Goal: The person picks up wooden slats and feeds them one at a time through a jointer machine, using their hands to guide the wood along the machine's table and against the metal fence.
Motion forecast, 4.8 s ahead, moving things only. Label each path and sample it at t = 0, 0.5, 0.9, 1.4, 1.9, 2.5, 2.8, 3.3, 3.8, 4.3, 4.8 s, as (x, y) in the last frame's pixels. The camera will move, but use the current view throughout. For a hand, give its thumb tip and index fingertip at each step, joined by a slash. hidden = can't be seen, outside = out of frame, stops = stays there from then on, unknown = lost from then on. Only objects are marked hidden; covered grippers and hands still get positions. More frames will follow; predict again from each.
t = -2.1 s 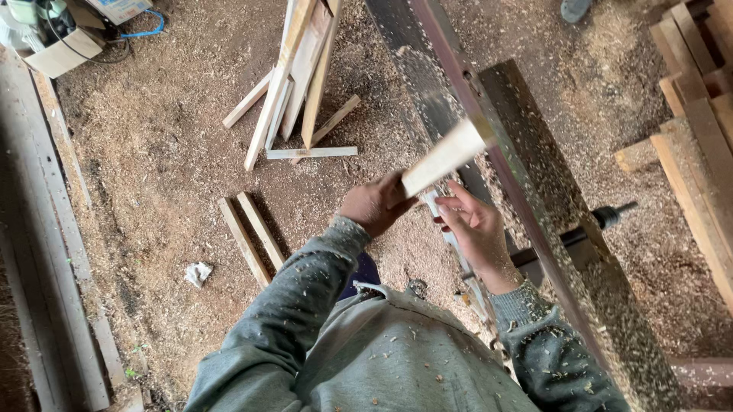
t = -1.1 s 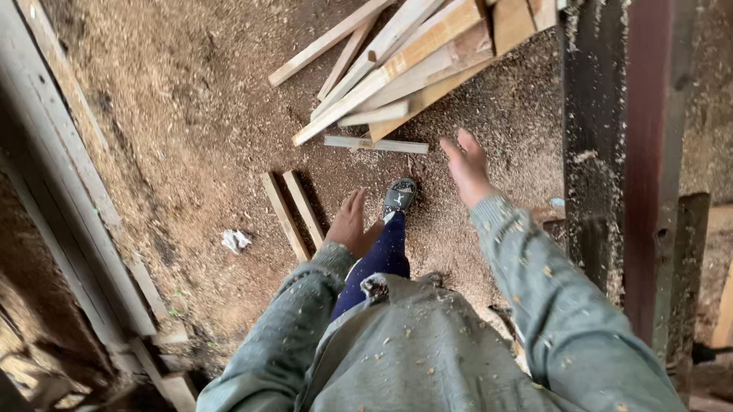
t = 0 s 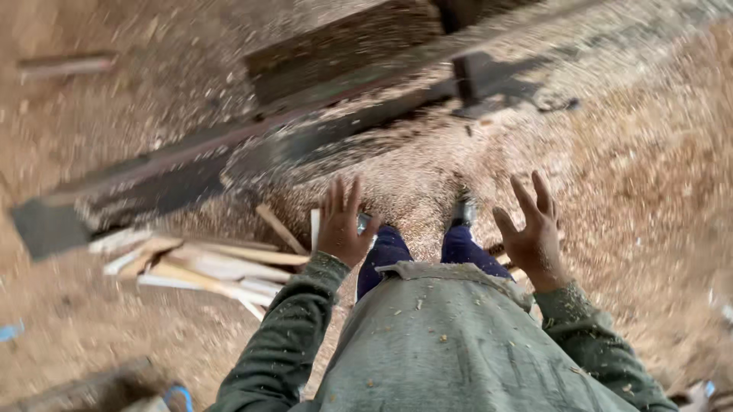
rough brown wooden slat: hidden hidden hidden outside outside outside outside outside (681, 172) (568, 176) (577, 181)
left hand: (381, 215)/(355, 173) (534, 257)/(521, 211) (612, 253)/(607, 220) outside outside/(697, 155) outside/(732, 190) outside/(712, 221) (639, 322)/(603, 305) (624, 284)/(589, 270) (587, 189)/(542, 177) (580, 183)/(527, 176)
right hand: (496, 214)/(514, 180) (606, 324)/(631, 302) (703, 332)/(715, 314) outside outside outside outside outside (702, 186)/(694, 160) (605, 187)/(594, 172) (622, 196)/(605, 186)

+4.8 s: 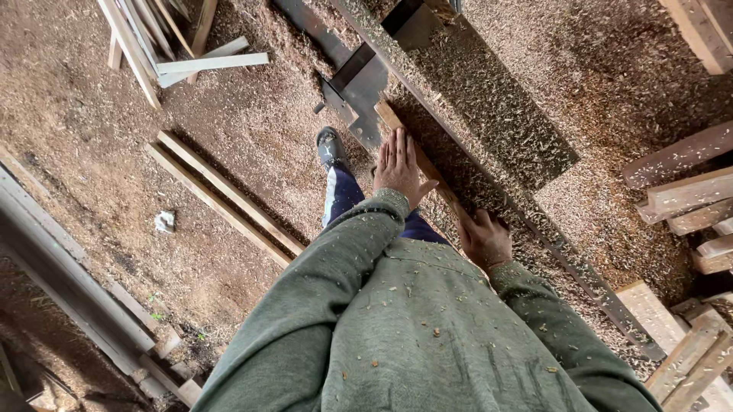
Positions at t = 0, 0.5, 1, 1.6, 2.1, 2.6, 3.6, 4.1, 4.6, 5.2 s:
rough brown wooden slat: (426, 166) (419, 158) (414, 144) (418, 135) (408, 121) (396, 101) (389, 77) (381, 61) (350, 27) outside
left hand: (438, 181)/(407, 133) (445, 178)/(406, 124) (443, 170)/(403, 117) (437, 161)/(406, 115) (440, 148)/(394, 95) (402, 114)/(382, 65) (420, 110)/(375, 49) (405, 99)/(368, 38) (385, 70)/(336, 6) (345, 14)/outside
right hand: (458, 224)/(456, 204) (457, 217)/(456, 199) (458, 209)/(456, 192) (460, 201)/(458, 186) (453, 188)/(453, 173) (442, 173)/(441, 155) (437, 159)/(436, 139) (431, 146)/(429, 128) (410, 119)/(402, 99) (375, 77)/(370, 52)

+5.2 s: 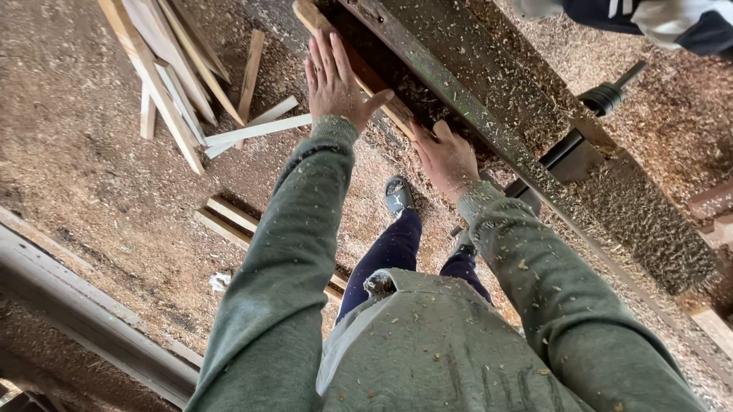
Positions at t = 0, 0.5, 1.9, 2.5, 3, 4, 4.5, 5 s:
rough brown wooden slat: (361, 71) (413, 180) (494, 236) (493, 227) (482, 224) (458, 204) (451, 196) (450, 184)
left hand: (392, 94)/(327, 36) (383, 154)/(385, 140) (523, 252)/(477, 201) (524, 251)/(476, 196) (516, 247)/(468, 194) (491, 222)/(443, 174) (486, 213)/(433, 164) (484, 201)/(429, 151)
right hand: (423, 152)/(417, 126) (463, 211)/(444, 207) (535, 291)/(535, 275) (533, 284)/(531, 270) (522, 278)/(519, 265) (497, 264)/(498, 240) (496, 258)/(494, 233) (502, 247)/(494, 223)

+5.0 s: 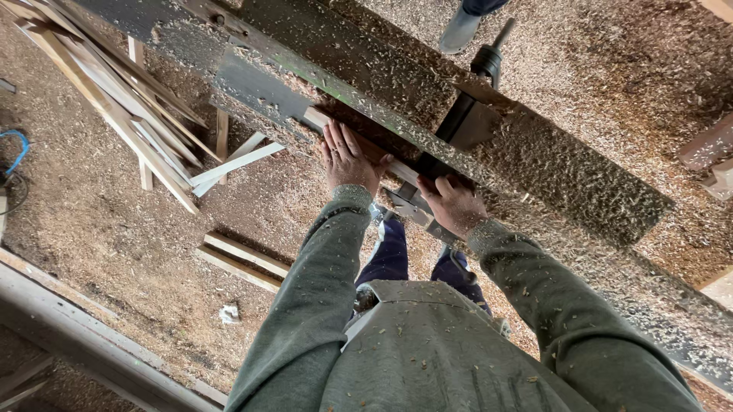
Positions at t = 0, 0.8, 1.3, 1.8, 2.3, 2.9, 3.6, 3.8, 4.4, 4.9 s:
rough brown wooden slat: (366, 149) (334, 119) (298, 96) (284, 112) (356, 198) (442, 252) (440, 260) (443, 256) (437, 242) (426, 230)
left hand: (395, 156)/(337, 122) (358, 122)/(302, 89) (321, 98)/(263, 65) (275, 128)/(234, 115) (357, 199)/(350, 192) (448, 259)/(433, 255) (459, 277)/(420, 241) (461, 275)/(422, 238) (457, 257)/(408, 219) (449, 247)/(398, 206)
right hand: (435, 200)/(420, 179) (408, 172)/(390, 149) (371, 146)/(356, 123) (344, 166)/(337, 143) (412, 252)/(411, 228) (489, 318)/(497, 285) (489, 309)/(487, 289) (496, 314)/(495, 290) (496, 301)/(490, 285) (482, 287)/(479, 269)

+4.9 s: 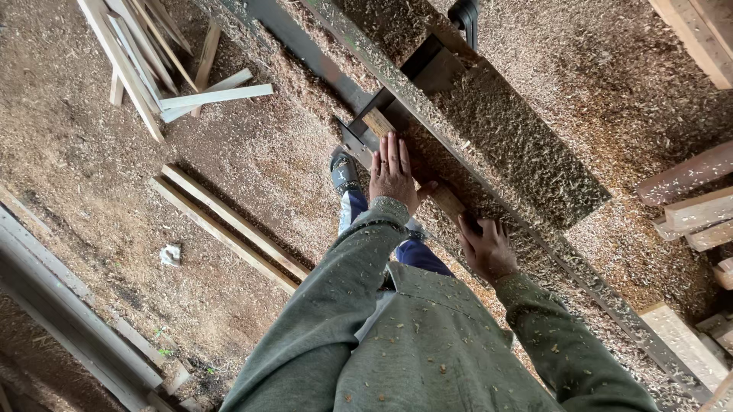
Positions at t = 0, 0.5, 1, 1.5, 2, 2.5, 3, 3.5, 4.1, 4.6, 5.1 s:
rough brown wooden slat: (418, 169) (400, 147) (387, 136) (380, 117) (382, 113) (368, 95) (350, 71) (320, 40) (296, 21) (333, 101) (402, 163)
left hand: (439, 186)/(398, 137) (420, 162)/(378, 115) (406, 147)/(364, 103) (403, 135)/(359, 86) (405, 128)/(360, 82) (390, 105)/(345, 61) (373, 81)/(328, 39) (345, 54)/(299, 11) (300, 19)/outside (311, 96)/(312, 87) (418, 181)/(404, 170)
right hand: (458, 236)/(459, 219) (445, 218)/(445, 197) (434, 202)/(436, 183) (428, 186)/(431, 172) (432, 178)/(433, 168) (419, 162)/(419, 148) (405, 137)/(402, 123) (383, 111)/(376, 95) (339, 78)/(337, 63) (390, 140)/(375, 144) (451, 240)/(468, 201)

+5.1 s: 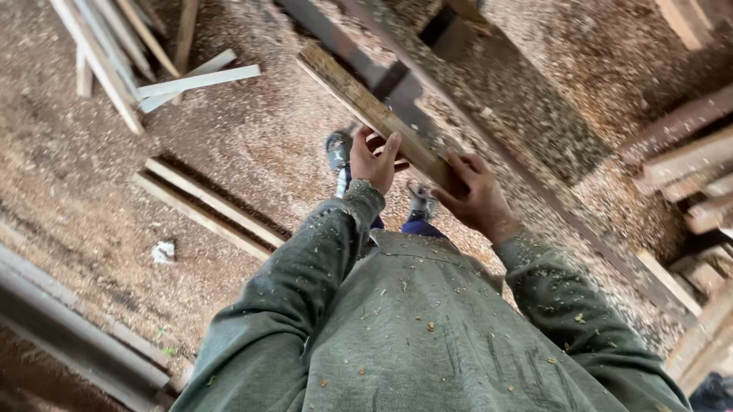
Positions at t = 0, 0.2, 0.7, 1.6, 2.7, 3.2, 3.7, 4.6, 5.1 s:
rough brown wooden slat: (379, 120) (413, 142) (422, 150) (399, 132) (377, 107) (359, 84) (341, 63) (292, 18) (299, 24)
left hand: (397, 136)/(381, 129) (431, 159)/(414, 149) (440, 152)/(398, 115) (422, 135)/(375, 103) (393, 103)/(352, 74) (372, 78)/(331, 51) (356, 58)/(315, 33) (303, 8)/outside outside
right hand: (436, 194)/(449, 154) (463, 204)/(466, 179) (466, 211)/(469, 198) (451, 199)/(452, 183) (428, 173)/(432, 154) (414, 151)/(414, 128) (400, 131)/(399, 109) (355, 85)/(352, 61) (348, 71)/(340, 63)

